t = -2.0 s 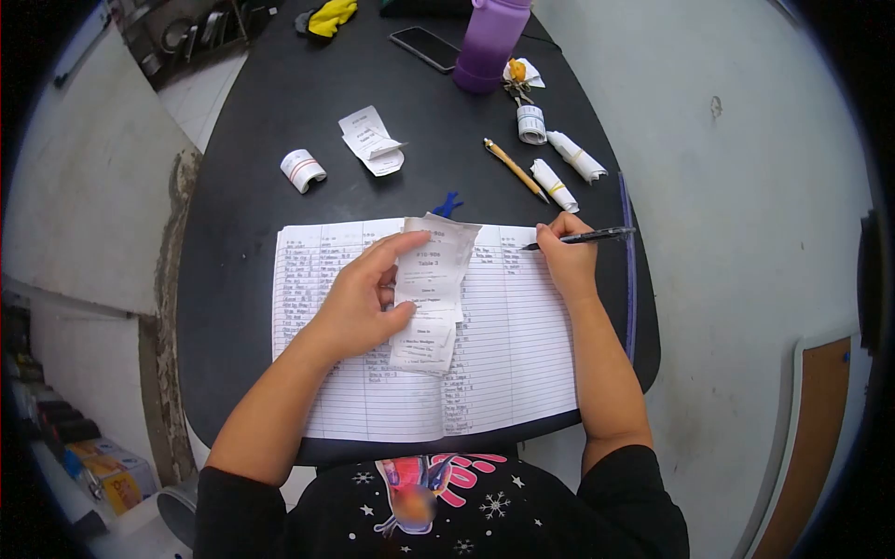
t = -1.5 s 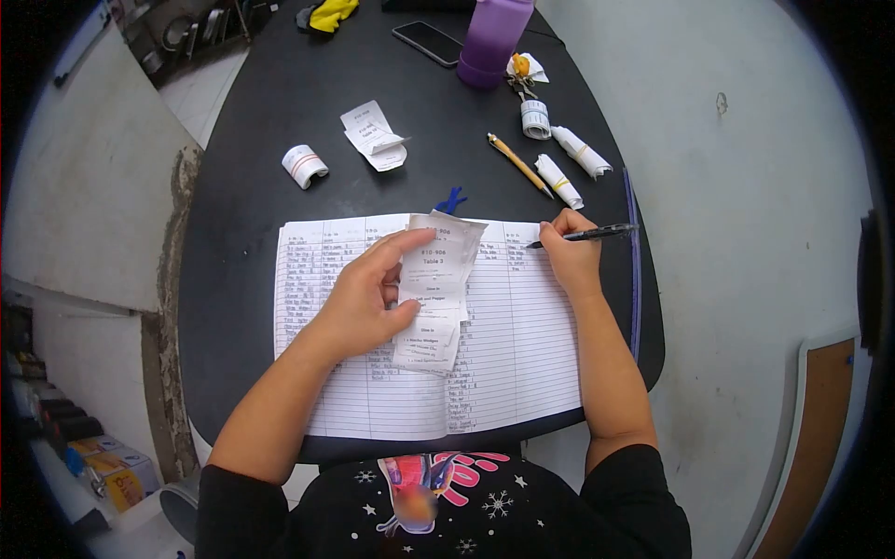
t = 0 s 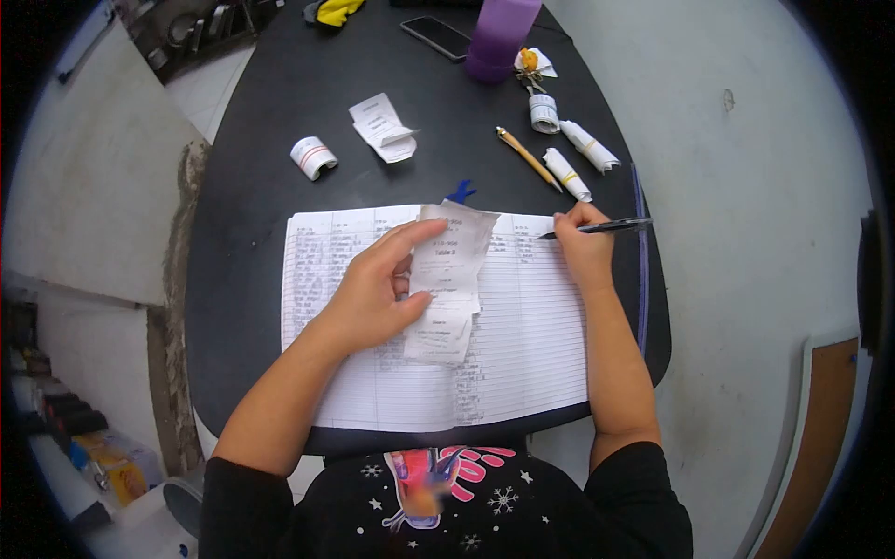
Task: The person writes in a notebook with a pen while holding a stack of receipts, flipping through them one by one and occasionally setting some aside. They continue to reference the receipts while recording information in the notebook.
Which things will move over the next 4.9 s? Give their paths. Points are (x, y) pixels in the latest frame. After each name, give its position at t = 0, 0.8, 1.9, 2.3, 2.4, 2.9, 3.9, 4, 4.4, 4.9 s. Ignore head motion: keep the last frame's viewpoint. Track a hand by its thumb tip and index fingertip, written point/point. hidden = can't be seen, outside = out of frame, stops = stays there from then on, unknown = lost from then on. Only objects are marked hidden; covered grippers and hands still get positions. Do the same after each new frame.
black pen: (596, 228) (498, 288) (516, 271) (563, 238) (554, 233) (411, 156) (498, 316) (493, 320) (484, 324) (594, 228)
stack of receipts: (446, 288) (431, 264) (431, 280) (424, 272) (423, 270) (425, 274) (425, 250) (427, 251) (428, 252) (431, 261)
short white receipt: (446, 259) (428, 238) (448, 225) (500, 185) (496, 165) (375, 134) stops
left hand: (425, 299)/(442, 228) (413, 298)/(415, 196) (419, 285)/(417, 203) (412, 279)/(414, 242) (409, 279)/(415, 255) (408, 277)/(420, 257) (408, 284)/(422, 222) stops
right hand: (556, 215)/(569, 234) (450, 293)/(456, 249) (471, 241)/(495, 232) (524, 194)/(541, 196) (516, 180)/(534, 182) (403, 133)/(412, 127) (470, 309)/(482, 301) (468, 312)/(477, 306) (467, 311)/(478, 303) (558, 208)/(560, 222)

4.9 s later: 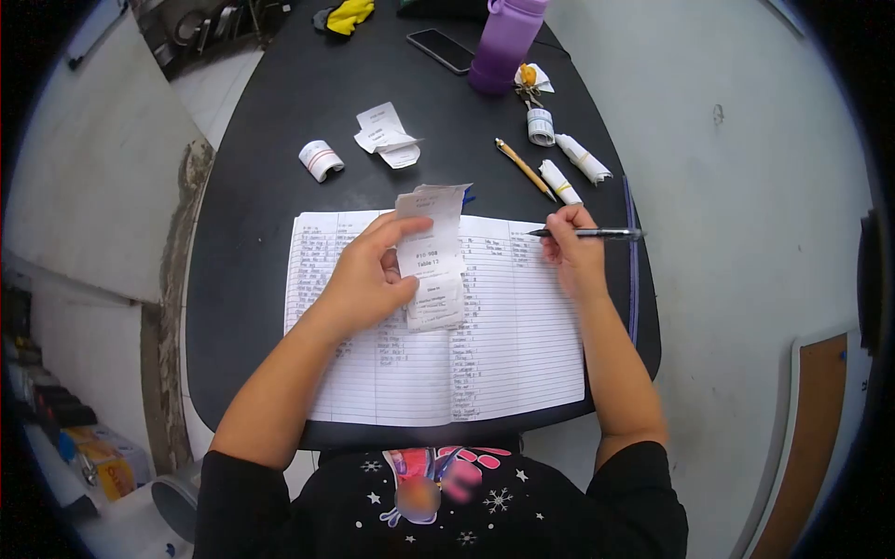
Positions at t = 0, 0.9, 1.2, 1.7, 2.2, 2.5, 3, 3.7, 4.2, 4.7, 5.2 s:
black pen: (586, 233) (587, 239) (587, 239) (593, 238) (498, 300) (499, 308) (500, 314) (505, 318) (498, 328) (525, 299) (502, 313)
stack of receipts: (432, 260) (434, 261) (434, 261) (433, 262) (419, 247) (423, 248) (425, 251) (425, 247) (423, 248) (431, 247) (435, 254)
long white receipt: (429, 256) (430, 256) (431, 256) (430, 256) (417, 242) (421, 244) (422, 242) (422, 236) (422, 238) (430, 240) (434, 245)
left hand: (407, 282)/(426, 229) (409, 287)/(430, 233) (410, 288)/(430, 234) (412, 283)/(431, 230) (403, 276)/(417, 219) (406, 275)/(421, 221) (409, 268)/(423, 219) (414, 281)/(423, 212) (412, 265)/(415, 194) (419, 286)/(420, 196) (424, 304)/(424, 202)
right hand: (552, 214)/(554, 227) (549, 229)/(561, 247) (548, 228)/(561, 246) (556, 223)/(565, 242) (459, 293)/(452, 277) (462, 294)/(455, 281) (464, 298)/(456, 284) (465, 294)/(463, 286) (460, 305)/(456, 296) (465, 294)/(465, 265) (461, 305)/(455, 282)

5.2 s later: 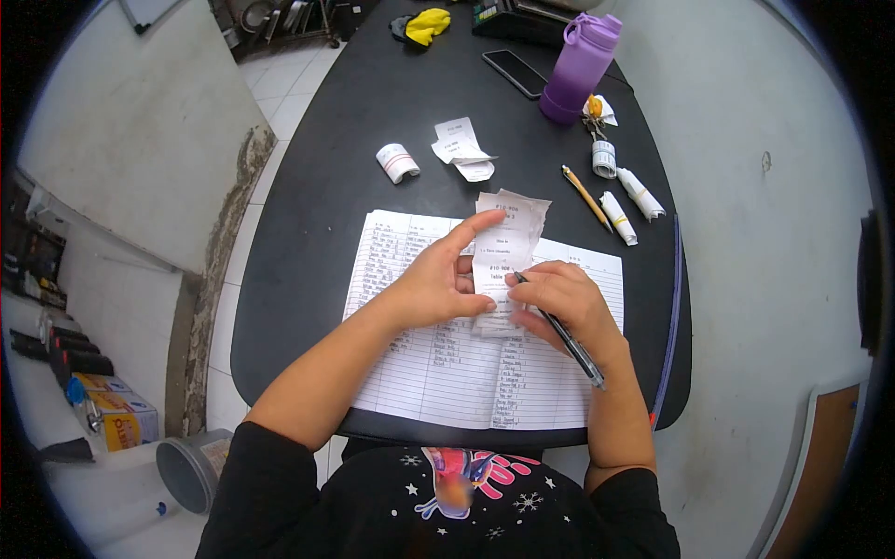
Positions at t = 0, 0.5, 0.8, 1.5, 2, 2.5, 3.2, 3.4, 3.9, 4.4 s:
black pen: (558, 328) (584, 316) (605, 300) (602, 307) (573, 332) (649, 286) (633, 295) (629, 291) stops
stack of receipts: (505, 266) (507, 270) (503, 284) (499, 290) (496, 289) (487, 293) stops
long white receipt: (505, 257) (507, 250) (515, 250) (518, 252) (506, 246) (481, 276) stops
left hand: (489, 310)/(500, 217) (504, 309)/(500, 219) (498, 290)/(502, 226) (497, 269)/(504, 226) (480, 255)/(490, 260) (485, 261)/(488, 269) stops
right hand: (521, 317)/(520, 294) (539, 286)/(538, 277) (543, 273)/(549, 270) (547, 268)/(554, 265) (544, 283)/(554, 278) (619, 259)/(595, 244) (595, 277)/(604, 295) stops

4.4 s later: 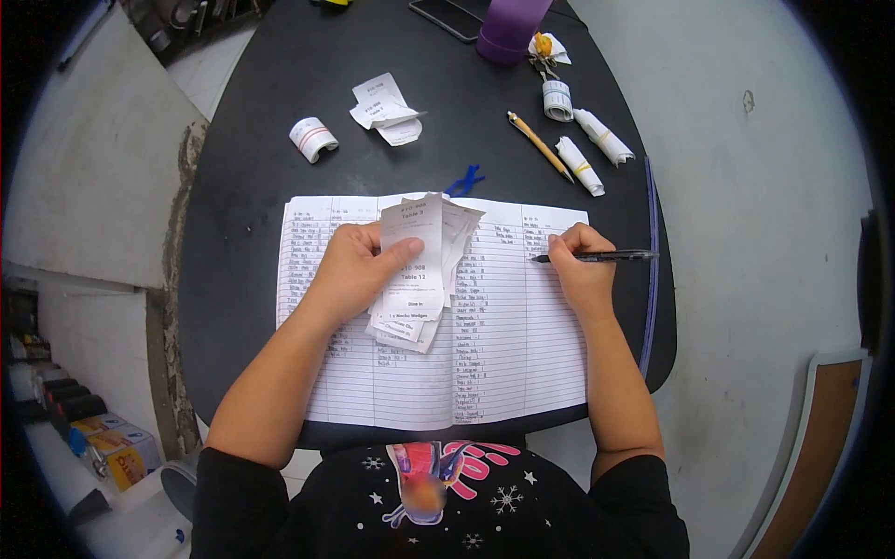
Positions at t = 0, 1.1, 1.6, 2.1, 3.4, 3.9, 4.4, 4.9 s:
black pen: (594, 256) (600, 256) (597, 255) (602, 255) (602, 258) (605, 258) (587, 268) (538, 236)
stack of receipts: (420, 277) (419, 279) (419, 278) (420, 279) (420, 278) (421, 278) (424, 284) (423, 326)
long white receipt: (413, 259) (419, 261) (420, 262) (413, 264) (413, 264) (413, 263) (425, 269) (439, 276)
left hand: (421, 248)/(421, 252) (414, 240)/(419, 247) (415, 243)/(419, 248) (413, 241)/(417, 245) (416, 240)/(419, 247) (417, 241)/(420, 247) (424, 250)/(424, 257) (443, 273)/(443, 278)
right hand: (551, 239)/(562, 257) (555, 239)/(567, 258) (554, 240)/(566, 259) (557, 238)/(568, 259) (560, 239)/(571, 260) (562, 240)/(574, 260) (518, 246)/(525, 219) (449, 217)/(465, 209)

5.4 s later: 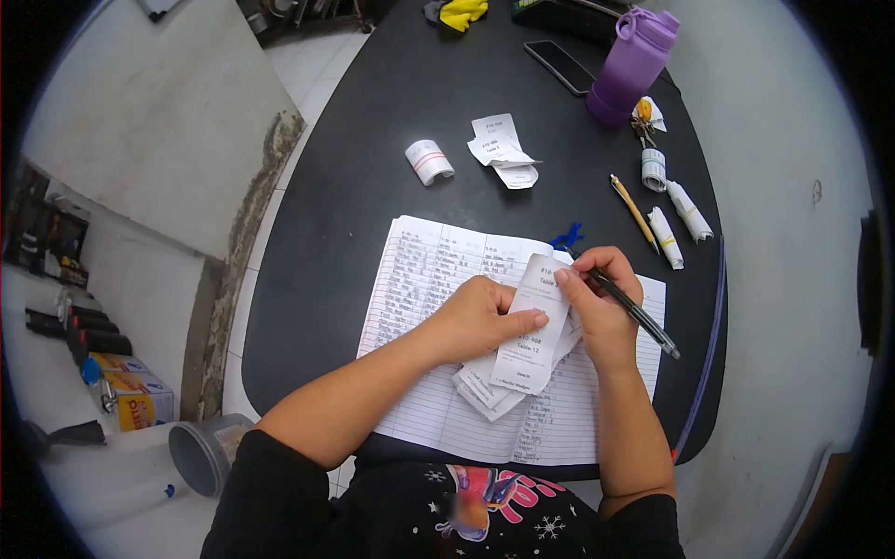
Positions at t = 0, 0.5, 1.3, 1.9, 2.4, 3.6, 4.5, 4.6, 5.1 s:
black pen: (629, 307) (677, 291) (662, 253) (596, 343) (578, 355) (558, 358) (572, 356) stops
stack of receipts: (509, 366) (517, 351) (536, 306) (545, 289) (542, 294) (535, 290) (545, 284) stops
long white receipt: (533, 323) (582, 280) (515, 155) stops
left hand: (543, 319)/(536, 328) (546, 307)/(536, 323) (523, 325)/(547, 280) (520, 334)/(546, 252) (519, 332)/(547, 257) (506, 307)/(529, 255) (515, 319)/(544, 249) (515, 319)/(544, 250) (507, 306)/(543, 252)
right hand: (560, 271)/(575, 268) (621, 239)/(636, 234) (609, 200)/(609, 184) (550, 343)/(570, 297) (547, 339)/(560, 309) (538, 338)/(546, 318) (549, 330)/(559, 312) stops

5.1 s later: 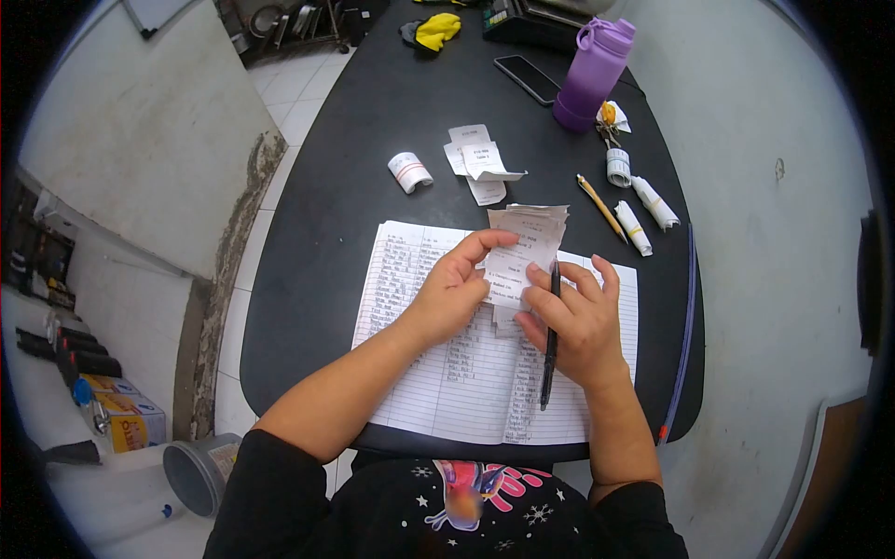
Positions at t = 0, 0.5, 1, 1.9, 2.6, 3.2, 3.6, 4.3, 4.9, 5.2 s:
black pen: (551, 334) (553, 335) (653, 290) (643, 313) stops
right hand: (527, 316)/(533, 297) (530, 316)/(534, 299) (626, 265)/(626, 277) (608, 296)/(619, 315) unknown

